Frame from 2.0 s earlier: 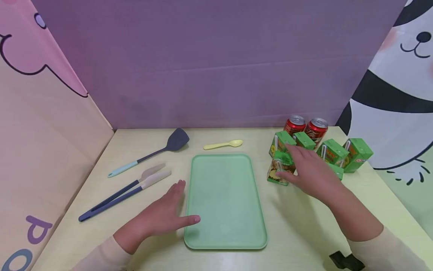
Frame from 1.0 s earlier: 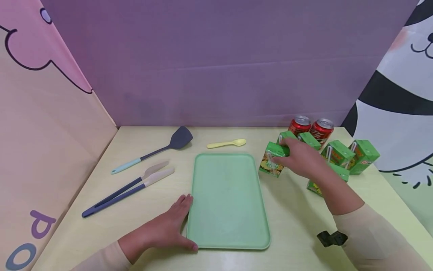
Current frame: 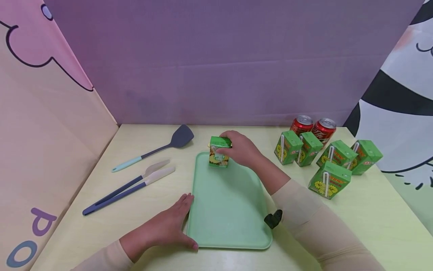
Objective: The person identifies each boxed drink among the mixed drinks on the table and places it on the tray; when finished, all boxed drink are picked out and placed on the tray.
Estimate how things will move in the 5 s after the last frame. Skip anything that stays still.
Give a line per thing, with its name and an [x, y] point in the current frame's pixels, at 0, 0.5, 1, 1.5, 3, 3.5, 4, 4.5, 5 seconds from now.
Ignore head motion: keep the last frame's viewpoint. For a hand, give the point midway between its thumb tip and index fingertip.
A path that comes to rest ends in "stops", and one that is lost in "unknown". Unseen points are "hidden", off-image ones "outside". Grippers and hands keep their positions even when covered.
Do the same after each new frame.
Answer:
green drink carton with straw: [330, 180] [330, 180] [330, 180] [330, 180] [332, 181] [321, 177] [284, 162] [251, 155] [243, 155]
right hand: [226, 144] [217, 145] [219, 143] [248, 136] [338, 171] [325, 166] [289, 151] [258, 147] [250, 147]

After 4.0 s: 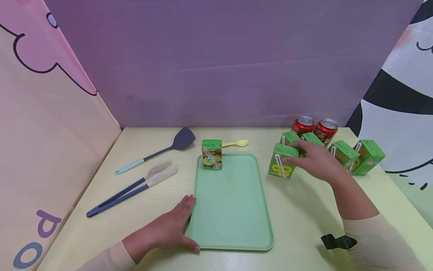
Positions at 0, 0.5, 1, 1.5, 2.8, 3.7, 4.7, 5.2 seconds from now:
green drink carton with straw: [283, 161] [251, 155] [244, 155] stops
green drink carton with straw: [290, 139] [290, 139] [290, 139] [290, 139] [288, 148] [281, 157] [225, 174] [212, 175]
right hand: [290, 152] [259, 148] [251, 148] [255, 144] [297, 141] [288, 148] [233, 165] [220, 165]

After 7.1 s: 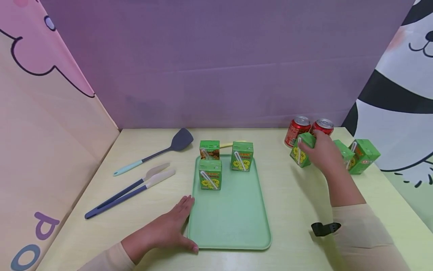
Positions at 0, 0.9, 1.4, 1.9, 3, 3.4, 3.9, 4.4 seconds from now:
green drink carton with straw: [302, 149] [286, 154] [250, 176] [242, 174] stops
green drink carton with straw: [344, 153] [344, 153] [344, 153] [344, 153] [344, 153] [344, 153] [330, 157] [324, 158]
right hand: [310, 136] [294, 145] [257, 168] [248, 167] [319, 129] [340, 137] [345, 150] [335, 151]

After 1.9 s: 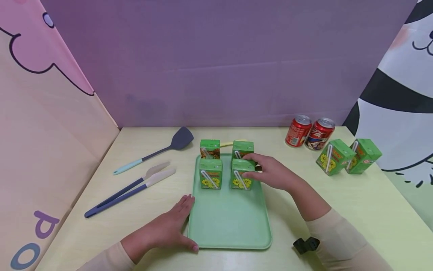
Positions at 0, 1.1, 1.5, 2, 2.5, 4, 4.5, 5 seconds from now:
green drink carton with straw: [335, 157] [335, 157] [335, 157] [332, 158] [326, 158] [231, 200] [210, 204] [210, 204]
right hand: [249, 167] [321, 128] [341, 136] [347, 150] [336, 150] [239, 194] [218, 197] [222, 191]

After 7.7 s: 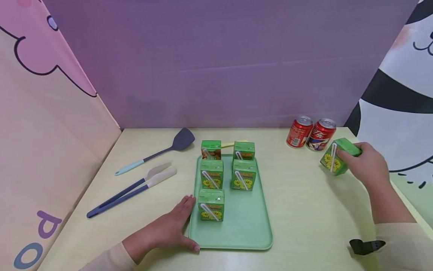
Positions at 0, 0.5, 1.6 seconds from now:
green drink carton with straw: [338, 157] [305, 161] [247, 202]
right hand: [351, 149] [314, 153] [253, 194]

